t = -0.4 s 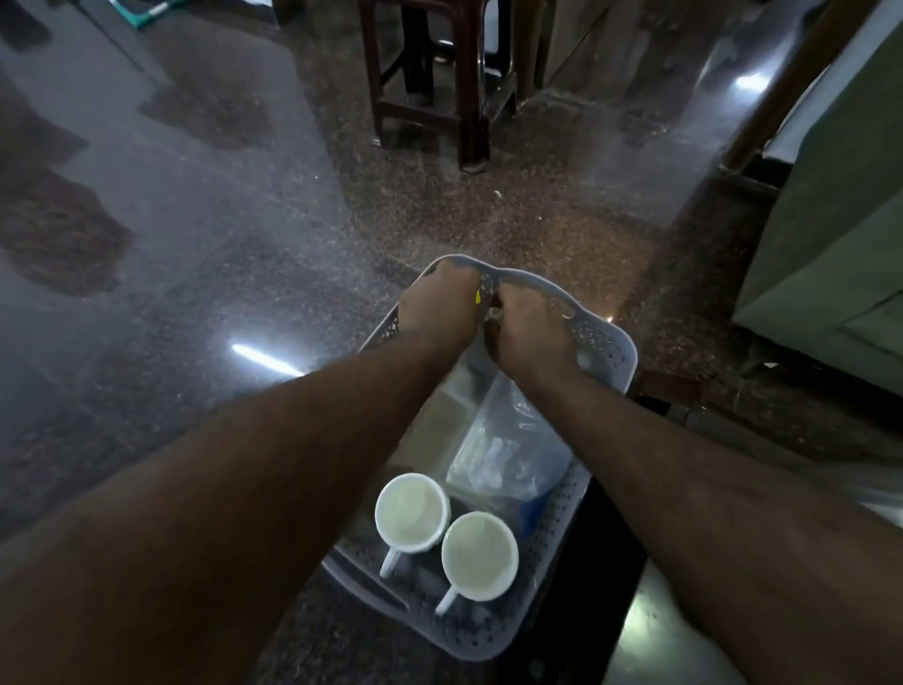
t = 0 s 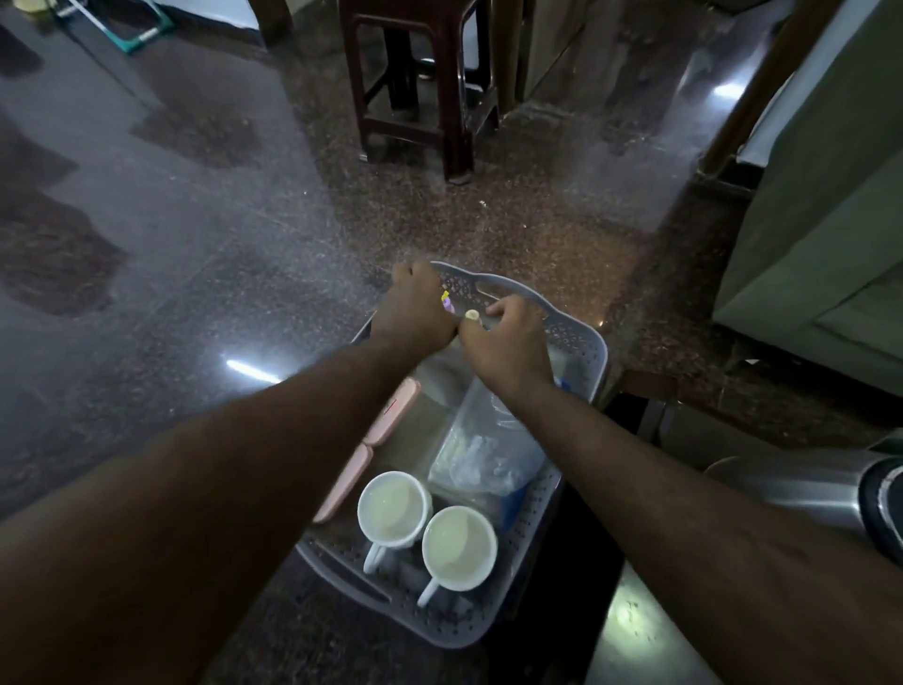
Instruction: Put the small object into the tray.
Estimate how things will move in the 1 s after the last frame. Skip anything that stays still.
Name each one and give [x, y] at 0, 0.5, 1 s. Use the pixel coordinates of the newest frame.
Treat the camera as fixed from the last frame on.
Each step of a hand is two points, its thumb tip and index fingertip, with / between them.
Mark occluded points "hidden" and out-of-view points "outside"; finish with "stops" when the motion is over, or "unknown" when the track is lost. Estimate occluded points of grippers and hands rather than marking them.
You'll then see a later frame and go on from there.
left hand: [448, 304]/[429, 282] [443, 344]/[427, 308] [416, 333]/[421, 325]
right hand: [471, 314]/[484, 316] [451, 351]/[454, 338] [447, 356]/[454, 342]

